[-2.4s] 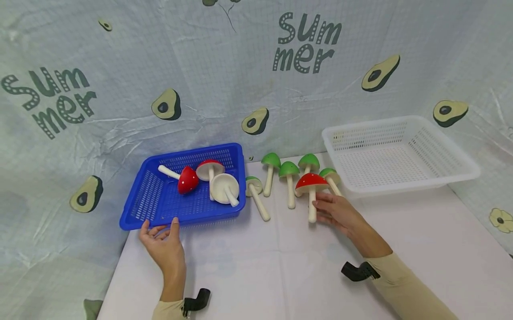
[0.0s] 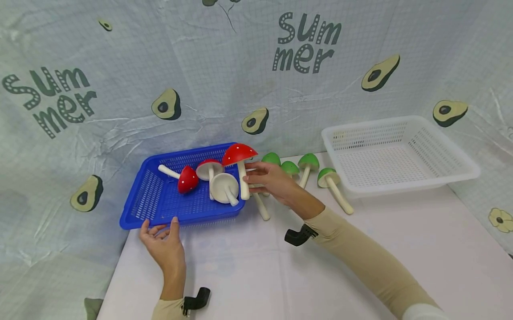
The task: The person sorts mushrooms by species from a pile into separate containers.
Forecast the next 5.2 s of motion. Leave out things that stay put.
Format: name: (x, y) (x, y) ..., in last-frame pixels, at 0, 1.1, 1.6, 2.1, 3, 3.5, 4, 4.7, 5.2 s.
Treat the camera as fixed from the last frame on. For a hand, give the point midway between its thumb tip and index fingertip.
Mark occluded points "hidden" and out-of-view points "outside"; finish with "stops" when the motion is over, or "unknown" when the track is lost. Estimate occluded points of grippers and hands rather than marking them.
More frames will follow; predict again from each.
red-capped toy mushroom: (241, 165) (217, 170) (212, 172) (165, 193) stops
left hand: (157, 218) (157, 218) (157, 219) (157, 219) (157, 219) (157, 219) (162, 217) (190, 201) (213, 195)
right hand: (240, 173) (217, 177) (211, 179) (215, 179) (230, 177) (239, 176) (259, 169) (312, 160) (359, 159)

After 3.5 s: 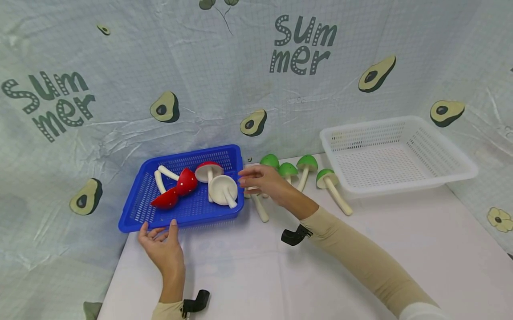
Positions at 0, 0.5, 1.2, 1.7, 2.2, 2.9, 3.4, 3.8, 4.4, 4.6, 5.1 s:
left hand: (155, 221) (160, 219) (189, 203) (212, 197) (235, 201) (260, 210) (262, 215) (259, 206) (261, 202) (262, 202) (264, 198)
right hand: (237, 178) (257, 170) (310, 161) (356, 160) (405, 165) (429, 177) stops

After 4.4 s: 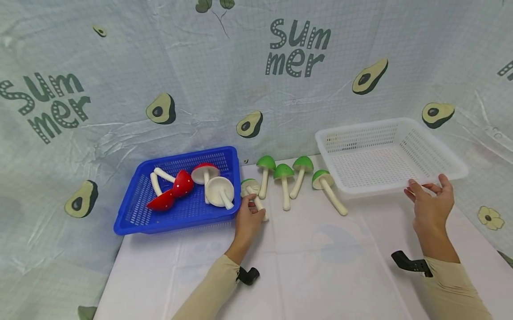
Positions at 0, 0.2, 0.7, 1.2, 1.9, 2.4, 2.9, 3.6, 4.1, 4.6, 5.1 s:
green-capped toy mushroom: (254, 196) (255, 196) (259, 190) (264, 182) (273, 173) (280, 165) (287, 160) (305, 150) (317, 147) (326, 145) (330, 147)
left hand: (257, 203) (258, 203) (261, 199) (264, 190) (273, 181) (280, 174) (287, 168) (304, 159) (316, 155) (325, 153) (333, 160)

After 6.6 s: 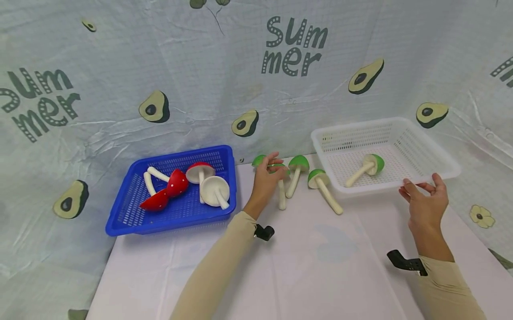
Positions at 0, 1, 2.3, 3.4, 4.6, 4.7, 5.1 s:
green-capped toy mushroom: (260, 164) (260, 164) (261, 172) (265, 164) (288, 155) (291, 154) (302, 153)
left hand: (279, 159) (256, 170) (258, 179) (267, 171) (291, 162) (293, 161) (304, 158)

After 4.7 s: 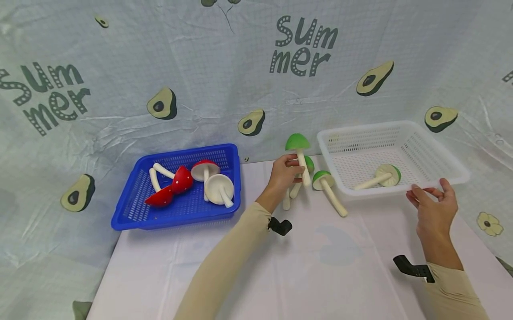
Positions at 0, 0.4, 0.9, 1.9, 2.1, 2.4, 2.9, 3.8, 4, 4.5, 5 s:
green-capped toy mushroom: (300, 154) (311, 153) (320, 150) (334, 147) (338, 147) (379, 162) stops
left hand: (299, 161) (310, 159) (319, 156) (332, 155) (334, 155) (330, 155) (297, 155) (277, 176) (276, 180) (276, 183) (279, 185)

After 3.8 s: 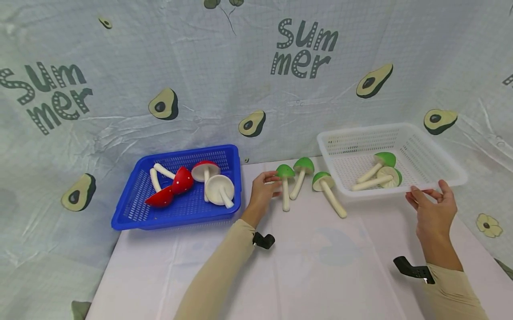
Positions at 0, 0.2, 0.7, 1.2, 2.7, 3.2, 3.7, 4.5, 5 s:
green-capped toy mushroom: (285, 182) (285, 182) (285, 182) (285, 182) (282, 178) (282, 174) (285, 167) (296, 159) (304, 156)
left hand: (277, 177) (277, 180) (276, 183) (279, 186) (279, 185) (279, 180) (283, 175) (293, 168) (300, 164)

